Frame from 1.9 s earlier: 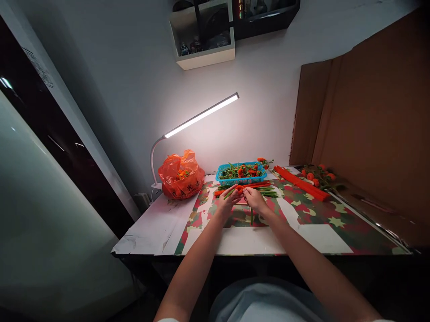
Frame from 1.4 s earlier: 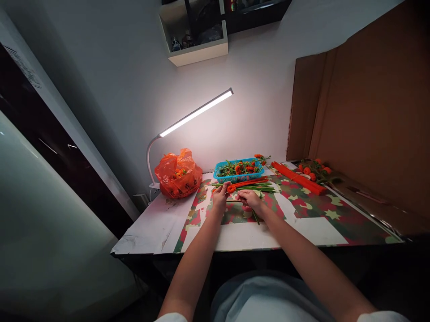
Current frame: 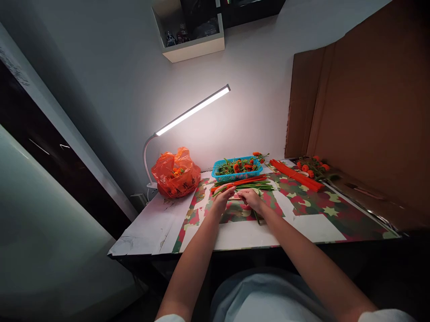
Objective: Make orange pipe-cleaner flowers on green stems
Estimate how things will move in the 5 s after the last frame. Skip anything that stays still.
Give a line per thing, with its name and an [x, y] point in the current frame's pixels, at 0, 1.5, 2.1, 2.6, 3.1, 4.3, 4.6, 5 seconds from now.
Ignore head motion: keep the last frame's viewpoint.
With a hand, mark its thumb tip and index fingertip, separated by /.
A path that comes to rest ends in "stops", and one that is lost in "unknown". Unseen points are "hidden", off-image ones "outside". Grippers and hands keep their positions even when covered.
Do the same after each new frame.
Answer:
green pipe-cleaner stem: [253, 208] [255, 208] [255, 209] [248, 208] [247, 209] [244, 207] stops
right hand: [238, 193]/[244, 198] [238, 188]/[238, 191] [238, 190]/[240, 192] [239, 191]/[239, 191] stops

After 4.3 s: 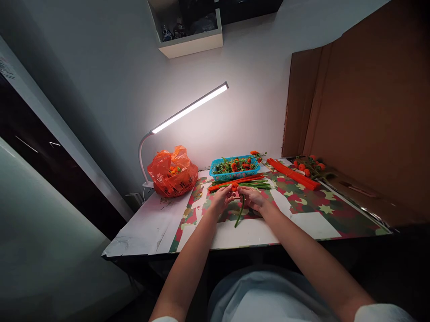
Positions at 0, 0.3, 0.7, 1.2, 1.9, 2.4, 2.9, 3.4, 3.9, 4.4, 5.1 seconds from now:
green pipe-cleaner stem: [242, 206] [242, 206] [239, 205] [235, 204] [233, 201] [227, 201] [230, 202] [227, 203] [228, 210] [232, 210] [228, 204]

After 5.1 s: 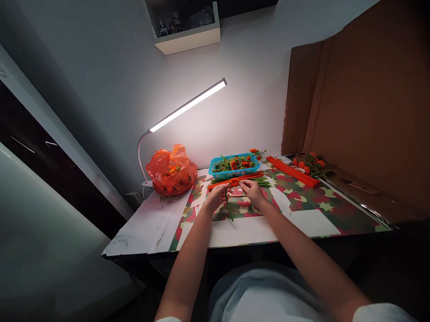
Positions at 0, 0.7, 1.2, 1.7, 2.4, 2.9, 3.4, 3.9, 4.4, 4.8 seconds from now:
green pipe-cleaner stem: [227, 202] [217, 199] [226, 198] [236, 217] [238, 214] [236, 211] [242, 197] [247, 182] stops
orange pipe-cleaner flower head: [234, 182] [237, 184] [236, 187] [235, 196] [231, 194] [229, 190] [231, 187] [233, 192] stops
left hand: [229, 183]/[231, 187] [229, 187]/[224, 191] [231, 191]/[230, 196] [238, 190]/[236, 195] [236, 185]/[234, 193] [230, 180]/[233, 189] [231, 180]/[234, 188] [235, 183]/[233, 191] [232, 181]/[232, 191] [232, 181]/[235, 192]
right hand: [239, 182]/[240, 188] [242, 179]/[245, 186] [240, 181]/[242, 188] [238, 188]/[237, 192] [232, 193]/[232, 198] [235, 190]/[233, 186] [230, 192]/[228, 192] [235, 185]/[234, 186] [233, 189]/[233, 187] [232, 190]/[233, 190]

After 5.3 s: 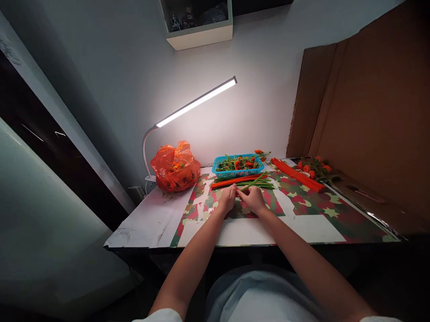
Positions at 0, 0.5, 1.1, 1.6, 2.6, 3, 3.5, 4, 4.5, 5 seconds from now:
green pipe-cleaner stem: [252, 183] [251, 178] [254, 175] [251, 177] [254, 177] [251, 180] [249, 179] [244, 177] [239, 176] [231, 175]
left hand: [237, 183]/[237, 193] [239, 185]/[238, 194] [242, 190]/[244, 186] [244, 195]/[244, 188] [243, 190]/[241, 185] [241, 186]/[240, 185] [242, 189]/[240, 189] [242, 188]/[241, 188] [243, 189]/[244, 190] [238, 183]/[239, 188]

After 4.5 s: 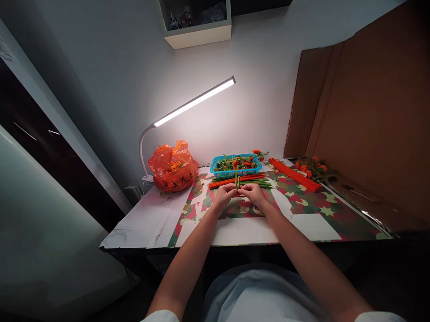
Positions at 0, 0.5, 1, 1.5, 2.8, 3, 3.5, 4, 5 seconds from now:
green pipe-cleaner stem: [237, 176] [229, 175] [226, 178] [226, 180] [229, 182] [231, 184] [235, 180] stops
left hand: [241, 189]/[242, 190] [236, 183]/[237, 188] [237, 184]/[237, 183] [236, 183]/[235, 183] [237, 185]/[239, 185] [238, 185]/[241, 186] [236, 183]/[235, 184] stops
right hand: [237, 190]/[242, 194] [237, 190]/[238, 193] [238, 185]/[240, 188] [238, 184]/[239, 187] [237, 186]/[239, 191] [238, 186]/[239, 190] [238, 187]/[236, 187] stops

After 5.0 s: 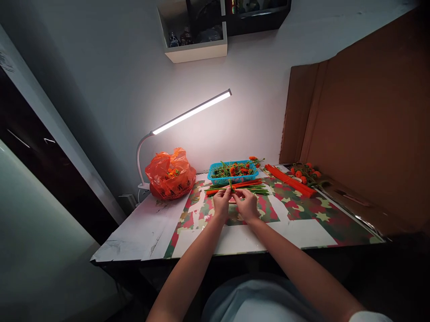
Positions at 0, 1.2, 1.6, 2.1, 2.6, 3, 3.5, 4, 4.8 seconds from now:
green pipe-cleaner stem: [230, 185] [234, 186] [235, 186] [244, 181] [246, 180] [244, 183] [235, 185] [234, 183] [229, 187]
left hand: [231, 187]/[231, 189] [235, 188]/[234, 193] [235, 187]/[236, 190] [236, 190]/[236, 188] [241, 195]/[238, 192] [237, 191]/[235, 193] [241, 196]/[239, 196] [238, 194]/[237, 195] [236, 190]/[233, 196]
right hand: [234, 193]/[233, 192] [236, 191]/[236, 195] [237, 190]/[235, 188] [238, 189]/[241, 192] [238, 188]/[240, 191] [237, 190]/[240, 196] [234, 199]/[241, 202] [234, 197]/[240, 201] [238, 194]/[237, 196]

